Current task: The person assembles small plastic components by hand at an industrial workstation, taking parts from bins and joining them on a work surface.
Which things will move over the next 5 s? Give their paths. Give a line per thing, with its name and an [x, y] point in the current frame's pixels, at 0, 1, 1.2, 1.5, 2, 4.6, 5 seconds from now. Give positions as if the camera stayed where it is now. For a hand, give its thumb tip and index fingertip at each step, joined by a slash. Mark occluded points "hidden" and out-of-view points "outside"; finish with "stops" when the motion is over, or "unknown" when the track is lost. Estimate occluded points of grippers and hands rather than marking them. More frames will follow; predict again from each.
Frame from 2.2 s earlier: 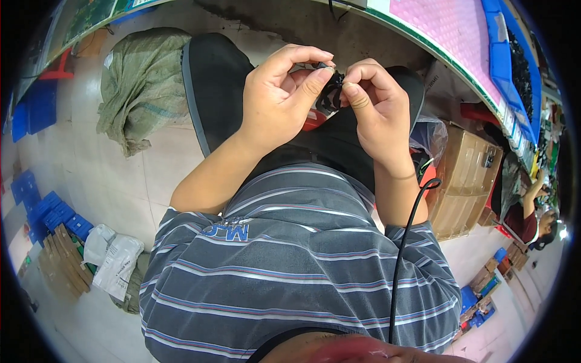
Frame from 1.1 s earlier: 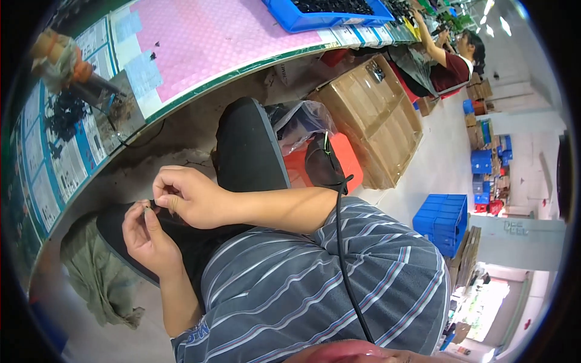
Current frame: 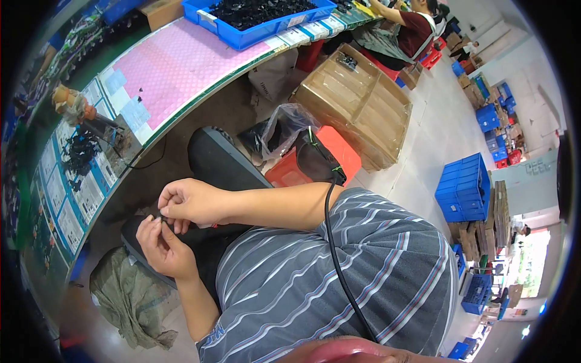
small black plastic component: [162, 217] [164, 205] [158, 203] [160, 191] [141, 155] [129, 132] [129, 133]
left hand: [164, 224]/[159, 222] [165, 212]/[160, 205] [161, 211]/[156, 205] [162, 197]/[155, 194] [141, 162]/[135, 158] [124, 137]/[120, 135] [124, 137]/[120, 135]
right hand: [163, 211]/[165, 211] [167, 199]/[171, 198] [160, 197]/[164, 196] [161, 185]/[162, 183] [145, 147]/[146, 151] [134, 118]/[134, 124] [133, 115]/[131, 122]

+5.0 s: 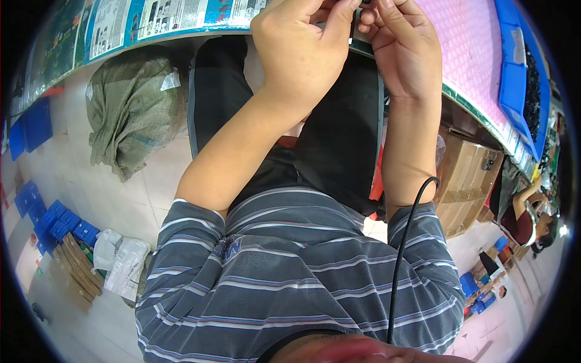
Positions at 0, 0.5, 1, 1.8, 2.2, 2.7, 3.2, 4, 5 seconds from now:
small black plastic component: [365, 2] [362, 5] [350, 45] hidden hidden hidden hidden hidden hidden
small black plastic component: hidden hidden hidden hidden hidden outside [207, 1] [268, 84] [286, 131]
tiny black plastic insert: hidden hidden hidden outside outside outside [374, 15] [316, 101] [292, 150]
left hand: outside [352, 3]/outside [342, 55]/[336, 41] [218, 19]/[208, 13] outside outside [216, 11]/[206, 8] [255, 87]/[255, 84] [287, 135]/[288, 121]
right hand: outside outside/[376, 1] [370, 46]/[358, 35] outside outside outside outside [330, 90]/[330, 79] [300, 141]/[298, 130]

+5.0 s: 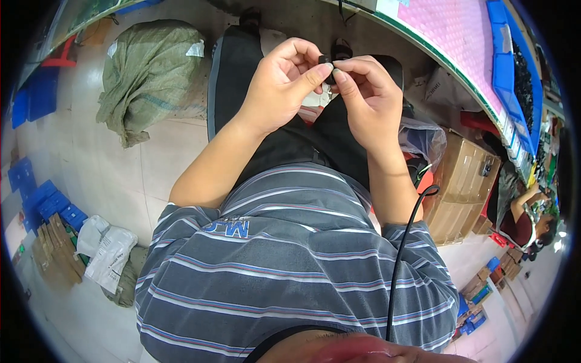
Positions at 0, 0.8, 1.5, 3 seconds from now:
small black plastic component: [326, 65] [339, 73] [343, 82] [378, 2]
left hand: [327, 67]/[328, 58] [330, 70]/[332, 60] [331, 81]/[337, 74] [371, 1]/outside
right hand: [338, 74]/[336, 66] [349, 78]/[351, 76] [351, 77]/[352, 77] [396, 5]/[388, 5]

